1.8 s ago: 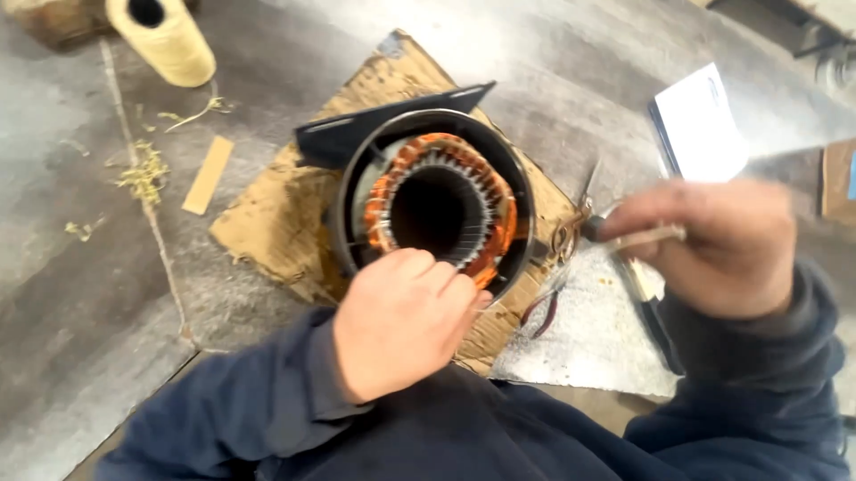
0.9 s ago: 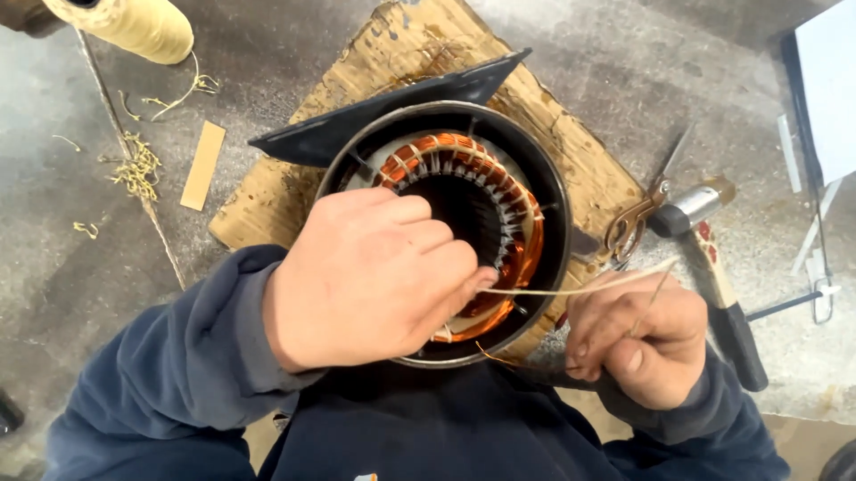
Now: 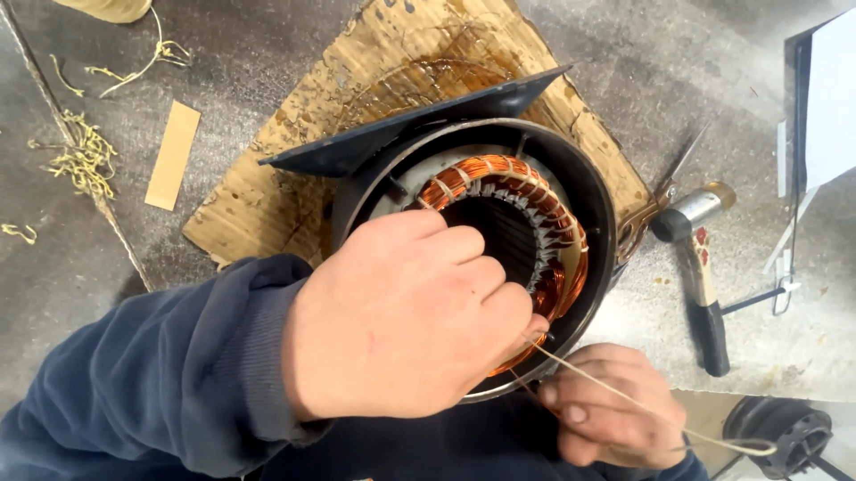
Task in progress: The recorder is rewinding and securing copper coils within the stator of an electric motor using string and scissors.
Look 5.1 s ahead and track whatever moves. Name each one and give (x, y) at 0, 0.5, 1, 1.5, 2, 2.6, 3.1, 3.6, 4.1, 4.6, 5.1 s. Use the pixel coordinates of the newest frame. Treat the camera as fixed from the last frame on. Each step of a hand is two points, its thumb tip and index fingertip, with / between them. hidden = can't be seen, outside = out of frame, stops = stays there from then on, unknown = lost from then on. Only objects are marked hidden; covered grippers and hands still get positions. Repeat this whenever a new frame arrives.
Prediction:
length of cream lacing string: (615, 393) (571, 443) (570, 413) (536, 313) (570, 335) (654, 308) (724, 430) (754, 369) (616, 371) (630, 384) (575, 394)
copper wire lacing needle: (526, 386) (546, 432) hidden hidden hidden hidden hidden hidden hidden hidden hidden
left hand: (527, 337)/(475, 332) (520, 371)/(465, 363) (519, 379)/(477, 370) (525, 371)/(489, 351) (529, 346)/(494, 324) (499, 312)/(492, 308) (501, 359)/(489, 352) (582, 382)/(568, 348) (592, 411)/(559, 384) (585, 389)/(541, 377) (552, 407)/(514, 381)
right hand: (563, 436)/(580, 408) (565, 364)/(558, 319) (498, 313)/(512, 288) (695, 197)/(628, 207) (816, 282)/(716, 203) unknown

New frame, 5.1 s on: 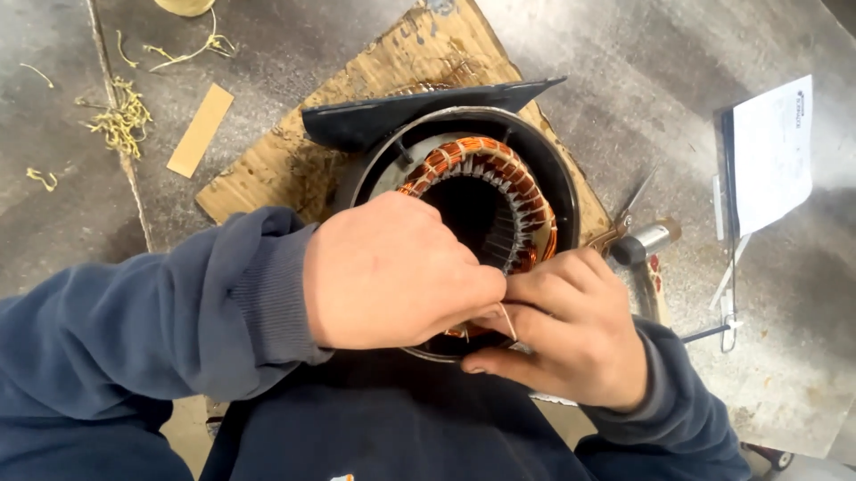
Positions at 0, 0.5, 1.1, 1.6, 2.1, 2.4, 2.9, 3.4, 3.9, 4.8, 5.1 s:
length of cream lacing string: (508, 321) (511, 318) (585, 361) (518, 341) (526, 401) (525, 411) (525, 417) (525, 397) (521, 388) hidden hidden
left hand: (486, 321)/(458, 300) (483, 317)/(455, 303) (532, 357)/(500, 342) (485, 368)/(471, 292) (485, 336)/(470, 291) (487, 343)/(468, 308) (479, 337)/(454, 317) (478, 348)/(454, 329) (498, 392)/(494, 378) (524, 371)/(490, 360) (546, 411)/(512, 390)
right hand: (478, 356)/(486, 309) (481, 337)/(483, 313) (627, 405)/(555, 381) (680, 434)/(568, 441) (611, 475)/(542, 449) outside/(552, 474) outside outside outside (459, 339)/(450, 293) (475, 343)/(474, 297)

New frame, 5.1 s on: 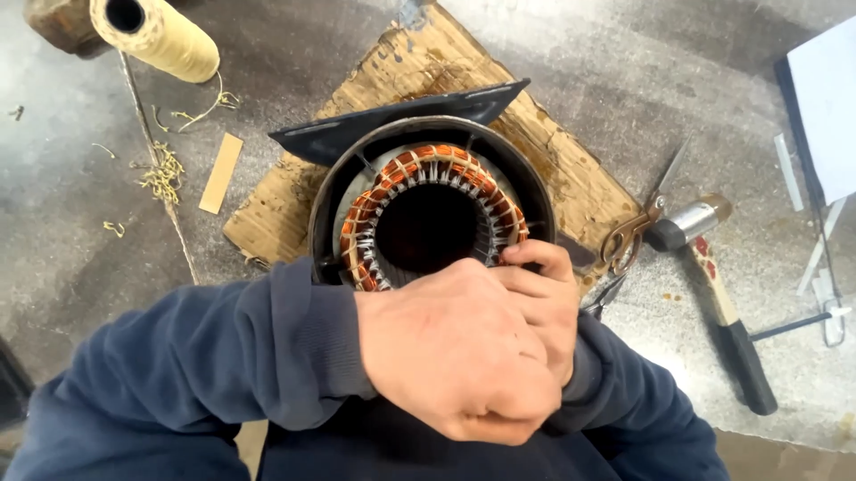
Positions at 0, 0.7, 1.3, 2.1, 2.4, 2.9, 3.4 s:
length of cream lacing string: hidden (481, 375) (474, 373) (487, 380) (450, 343) (438, 340) hidden
left hand: (531, 418)/(495, 397) (458, 452)/(436, 427) (409, 440)/(420, 421) (421, 437)/(430, 421) (428, 433)/(427, 422) (417, 417)/(411, 410) (497, 415)/(444, 399)
right hand: (468, 349)/(466, 302) (498, 322)/(464, 286) (473, 338)/(452, 286) (495, 328)/(462, 291) (445, 382)/(462, 301) (459, 364)/(469, 268) (529, 400)/(486, 344)

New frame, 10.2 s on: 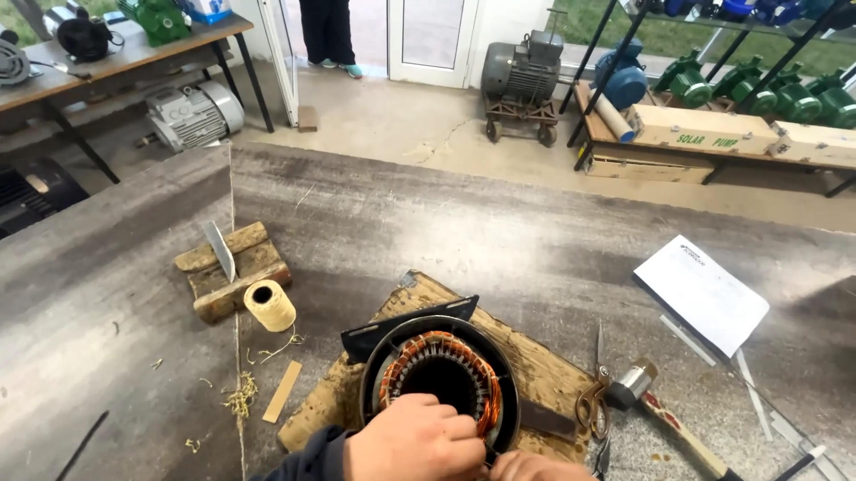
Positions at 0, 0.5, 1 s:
length of cream lacing string: (487, 465) outside outside
left hand: (468, 468)/(458, 455) outside/(465, 469) (491, 457)/(482, 448)

